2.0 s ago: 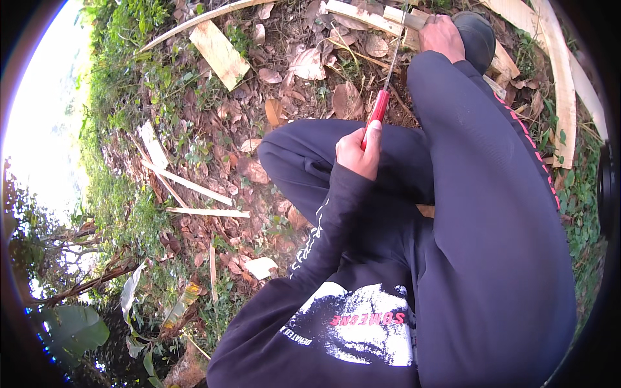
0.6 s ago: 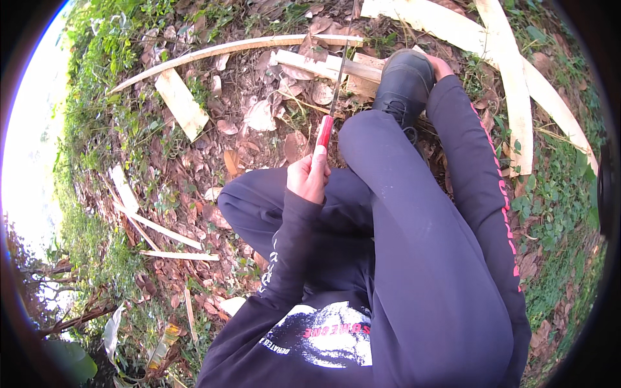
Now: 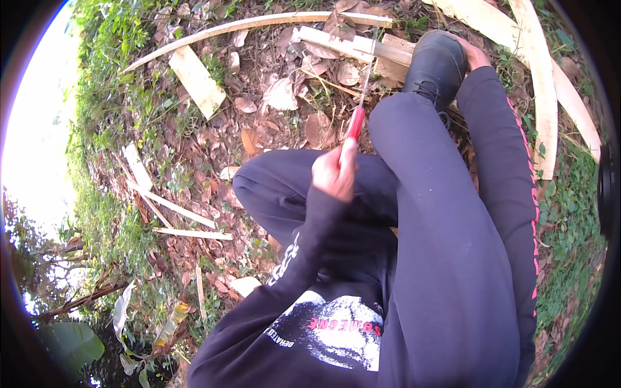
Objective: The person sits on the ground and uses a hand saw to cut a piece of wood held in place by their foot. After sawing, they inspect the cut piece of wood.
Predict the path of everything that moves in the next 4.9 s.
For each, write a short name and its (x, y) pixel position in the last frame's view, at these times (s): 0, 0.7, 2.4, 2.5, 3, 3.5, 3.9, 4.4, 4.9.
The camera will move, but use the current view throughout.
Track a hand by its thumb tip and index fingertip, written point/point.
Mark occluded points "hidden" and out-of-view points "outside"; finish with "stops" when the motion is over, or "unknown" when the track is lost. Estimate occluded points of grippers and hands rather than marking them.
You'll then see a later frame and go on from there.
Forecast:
hand saw with red handle: (361, 105) (368, 98) (367, 61) (372, 73) (364, 108) (361, 124) (353, 125) (362, 100) (363, 52)
short wooden stick with saw notch: (398, 56) (404, 58) (399, 49) (407, 52) (410, 51) (407, 48) (404, 44) (411, 45) (397, 46)
left hand: (351, 138)/(355, 163) (362, 134)/(363, 150) (361, 98)/(362, 121) (362, 108)/(364, 130) (356, 139)/(358, 163) (356, 157)/(358, 177) (346, 162)/(346, 184) (352, 138)/(356, 158) (359, 92)/(359, 114)
right hand: (450, 28)/(438, 32) (457, 28)/(447, 33) (446, 30)/(437, 34) (452, 32)/(442, 38) (459, 33)/(455, 41) unknown

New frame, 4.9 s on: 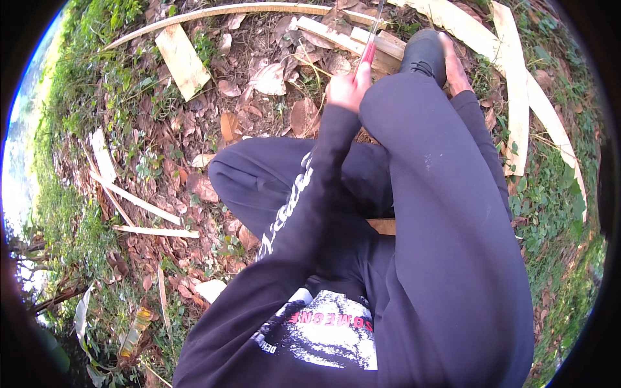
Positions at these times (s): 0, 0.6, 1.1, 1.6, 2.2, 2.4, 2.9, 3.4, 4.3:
hand saw with red handle: (372, 42) (368, 66) (357, 106) (355, 124) (364, 47) (346, 111) (359, 84) (366, 59) (366, 72)
left hand: (364, 75)/(357, 98) (362, 89)/(355, 116) (349, 127)/(346, 153) (339, 152)/(336, 179) (353, 78)/(350, 106) (338, 134)/(335, 163) (346, 119)/(339, 146) (353, 86)/(353, 114) (357, 102)/(356, 130)
right hand: (442, 36)/(435, 48) (447, 43)/(441, 60) (446, 42)/(444, 58) (447, 40)/(441, 52) (444, 36)/(438, 48) (450, 44)/(446, 53) (443, 40)/(444, 54) (438, 44)/(443, 63) (440, 39)/(441, 54)

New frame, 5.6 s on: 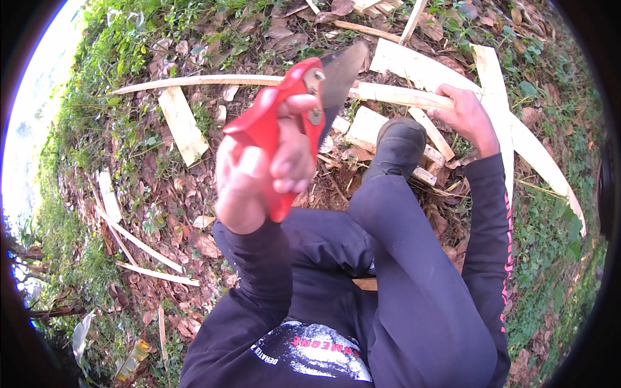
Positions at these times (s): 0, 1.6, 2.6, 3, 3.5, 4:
hand saw with red handle: (309, 97) (279, 118) (327, 141) (336, 140) (337, 149) (343, 154)
short wooden stick with saw notch: (403, 96) (420, 115) (379, 120) (377, 120) (373, 124) (370, 125)
left hand: (241, 154)/(305, 101) (306, 175)/(292, 163) (325, 198)/(326, 196) (330, 193)/(331, 193) (329, 203)/(330, 205) (334, 206)/(337, 205)
right hand: (433, 112)/(442, 100) (451, 136)/(453, 135) (398, 120)/(396, 117) (398, 124)/(391, 119) (399, 121)/(394, 121) (410, 102)/(395, 110)

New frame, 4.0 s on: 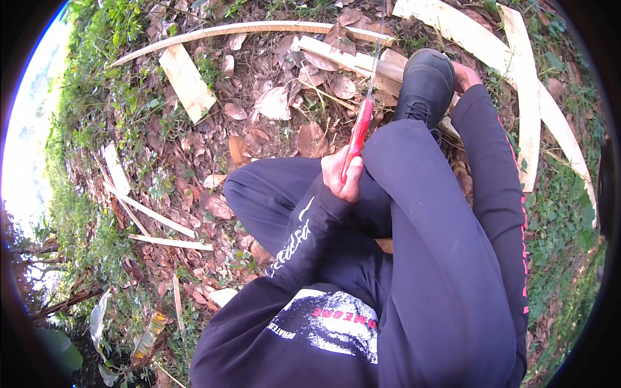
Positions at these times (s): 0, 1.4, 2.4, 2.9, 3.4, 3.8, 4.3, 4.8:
hand saw with red handle: (369, 98) (362, 92) (370, 85) (363, 117) (358, 152) (349, 160) (352, 155) (353, 128)
left hand: (360, 156)/(363, 155) (349, 150)/(353, 137) (356, 139)/(363, 144) (346, 172)/(354, 183) (347, 206)/(352, 214) (334, 222)/(342, 227) (329, 206)/(340, 219) (328, 175)/(335, 196)
right hand: (438, 51)/(421, 58) (427, 54)/(419, 60) (429, 58)/(422, 62) (434, 55)/(426, 65) (435, 50)/(427, 60) (440, 42)/(427, 50) (448, 47)/(444, 50) (433, 52)/(435, 54)

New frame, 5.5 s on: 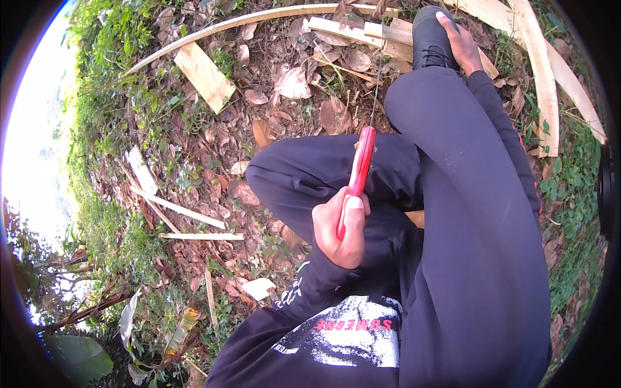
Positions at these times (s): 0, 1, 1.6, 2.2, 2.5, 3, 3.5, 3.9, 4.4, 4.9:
hand saw with red handle: (370, 127) (373, 79) (379, 120) (352, 66) (331, 102) (360, 154) (381, 61) (377, 112) (369, 119) (361, 117)
short wooden stick with saw notch: (403, 36) (399, 32) (403, 29) (415, 4) (405, 26) (398, 41) (398, 41) (398, 29) (399, 36) (398, 39)
left hand: (357, 182)/(373, 190) (365, 135)/(370, 157) (374, 183)/(377, 195) (339, 119)/(346, 133) (294, 156)/(305, 167) (349, 214)/(361, 209) (372, 105)/(382, 127) (377, 143)/(383, 170) (357, 160)/(372, 180) (348, 161)/(358, 181)
right hand: (441, 18)/(445, 23) (438, 14)/(443, 21) (442, 13)/(449, 18) (440, 23)/(444, 27) (454, 24)/(441, 30) (409, 31)/(405, 23) (422, 23)/(418, 21) (427, 21)/(423, 20) (437, 20)/(431, 21) (438, 20)/(429, 19)

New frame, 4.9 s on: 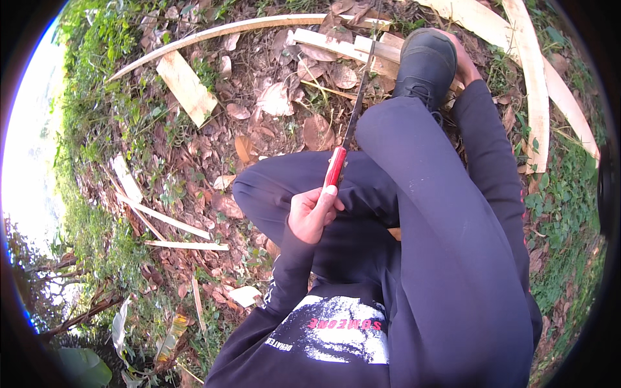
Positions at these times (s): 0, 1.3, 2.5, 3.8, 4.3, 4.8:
hand saw with red handle: (345, 142) (358, 162) (364, 96) (360, 127) (356, 129) (352, 135)
short wooden stick with saw notch: (390, 53) (391, 67) (389, 62) (386, 49) stops
left hand: (331, 187)/(341, 206) (350, 196)/(358, 216) (356, 136)/(366, 164) (349, 159)/(361, 184) (342, 161)/(356, 186) (335, 165)/(351, 192)
right hand: (434, 36)/(424, 34) (437, 60)/(431, 52) (440, 94)/(450, 60) (439, 86)/(444, 49) (450, 46)/(446, 35) (449, 47)/(449, 47)

